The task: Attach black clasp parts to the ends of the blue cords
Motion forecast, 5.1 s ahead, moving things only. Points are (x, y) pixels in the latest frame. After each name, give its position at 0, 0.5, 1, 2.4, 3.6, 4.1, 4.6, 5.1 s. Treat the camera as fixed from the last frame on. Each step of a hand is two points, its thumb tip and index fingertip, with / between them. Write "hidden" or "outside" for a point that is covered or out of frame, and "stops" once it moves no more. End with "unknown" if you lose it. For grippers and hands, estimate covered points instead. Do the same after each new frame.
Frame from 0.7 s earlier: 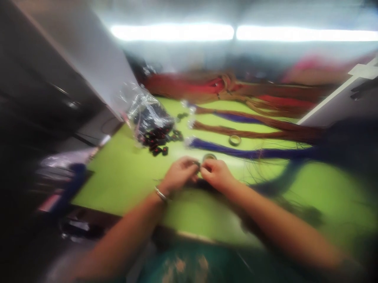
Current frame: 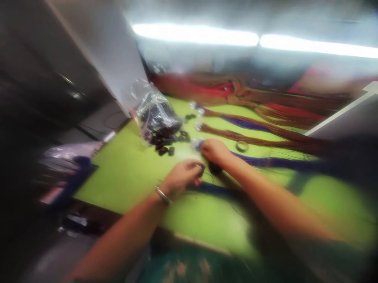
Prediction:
small black clasp part: (201, 168) (200, 165) (201, 166) (203, 167) (202, 160) (201, 161) (200, 162) (205, 165)
thin brown cord: hidden hidden hidden hidden hidden hidden (219, 154) (222, 180)
left hand: (205, 168)/(205, 165) (203, 165)/(202, 153) (202, 165)/(204, 160) (205, 167)/(203, 161) (205, 161)/(204, 156) unknown
right hand: (204, 150)/(204, 153) (211, 163)/(210, 168) (213, 167)/(215, 174) (214, 168)/(213, 174) (215, 145)/(213, 146) (219, 127)/(219, 129) (213, 144)/(210, 148) (217, 165)/(216, 168)

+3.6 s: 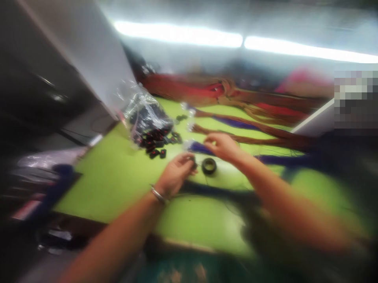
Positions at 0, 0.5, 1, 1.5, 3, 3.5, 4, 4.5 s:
small black clasp part: (193, 162) (193, 163) (192, 164) (197, 167) (202, 170) stops
thin brown cord: hidden hidden (210, 154) (214, 181) hidden hidden hidden hidden
right hand: (206, 146)/(205, 147) (210, 128)/(210, 130) (204, 145)/(201, 149) (208, 166)/(208, 169) (208, 172)/(207, 176) stops

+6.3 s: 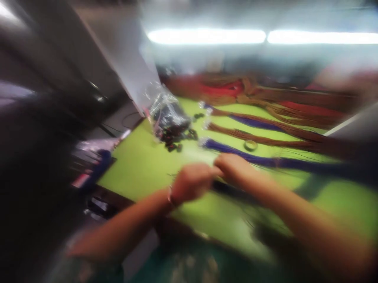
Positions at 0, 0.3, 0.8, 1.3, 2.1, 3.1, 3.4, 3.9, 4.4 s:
small black clasp part: hidden hidden (183, 145) (208, 160) (208, 164) (210, 166) stops
thin dark blue cord: hidden hidden hidden (253, 227) (252, 229) (253, 230) (251, 227) (240, 208) (239, 205)
left hand: (212, 178)/(213, 173) (181, 145)/(179, 144) (184, 149)/(187, 141) (211, 168)/(213, 154) (211, 166)/(214, 158) (212, 168)/(215, 160) (212, 170)/(215, 162) (211, 173)/(214, 167) (209, 171)/(213, 164)
right hand: (215, 167)/(219, 171) (199, 172)/(199, 175) (209, 167)/(209, 171) (220, 163)/(220, 167) (219, 168)/(219, 173) (216, 170)/(217, 176) (215, 171)/(217, 178) (216, 152)/(214, 154) (211, 143)/(211, 145)

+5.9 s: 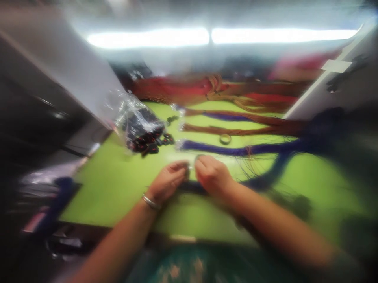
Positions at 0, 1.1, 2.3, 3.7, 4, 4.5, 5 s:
small black clasp part: (187, 168) (192, 170) (187, 165) (198, 166) (199, 168) (200, 167) (202, 170)
thin brown cord: hidden hidden hidden (237, 252) (237, 254) (239, 255) (243, 258)
left hand: (188, 170)/(189, 162) (194, 173)/(196, 166) (188, 167)/(188, 161) (200, 169)/(201, 160) (201, 173)/(202, 164) (199, 171)/(200, 163) (202, 175)/(204, 166)
right hand: (200, 166)/(199, 172) (197, 172)/(198, 175) (219, 125)/(219, 126) (206, 163)/(208, 168) (205, 165)/(208, 170) (209, 165)/(207, 168) (208, 171)/(207, 175)

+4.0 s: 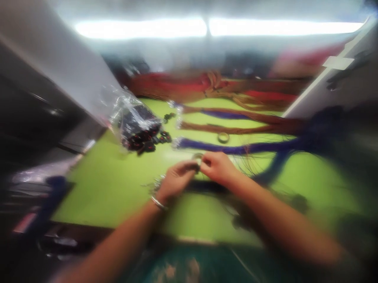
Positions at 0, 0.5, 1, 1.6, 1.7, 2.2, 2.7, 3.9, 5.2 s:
clear plastic bag of black parts: (133, 119) (133, 119) (133, 119) (133, 119) (133, 119) (133, 119) (133, 119) (126, 123) (131, 127)
left hand: (197, 172)/(199, 163) (196, 170)/(196, 161) (199, 174)/(201, 165) (239, 201)/(244, 190) (247, 204)/(253, 193) (294, 245)/(298, 234) (151, 163)/(158, 156) (146, 146)/(149, 146) (176, 168)/(175, 157)
right hand: (202, 164)/(205, 169) (206, 164)/(204, 167) (205, 170)/(204, 174) (221, 140)/(221, 140) (221, 140)/(221, 140) (217, 139)/(217, 140) (171, 194)/(168, 198) (170, 196)/(167, 195) (187, 167)/(189, 174)

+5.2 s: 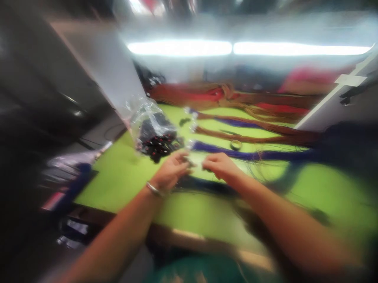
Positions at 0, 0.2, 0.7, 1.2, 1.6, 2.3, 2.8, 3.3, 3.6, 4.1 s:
small black clasp part: (189, 161) (191, 163) (195, 163) (197, 165) (195, 164) (195, 165) (189, 165) (187, 160) (197, 163) (197, 163)
thin blue cord: hidden hidden hidden hidden hidden hidden hidden (208, 169) (212, 180) (216, 191)
left hand: (193, 163)/(191, 155) (193, 165)/(195, 156) (197, 165)/(199, 156) (198, 167)/(198, 159) (197, 166)/(197, 159) (195, 167)/(196, 160) (191, 171)/(194, 164) (189, 163)/(191, 156) (199, 165)/(199, 158) (199, 166)/(200, 158)
right hand: (203, 164)/(203, 171) (205, 165)/(206, 171) (204, 167)/(206, 172) (201, 165)/(204, 172) (199, 165)/(204, 172) (199, 166)/(202, 171) (199, 153)/(199, 154) (206, 148)/(206, 151) (208, 161)/(206, 166) (207, 165)/(208, 169)

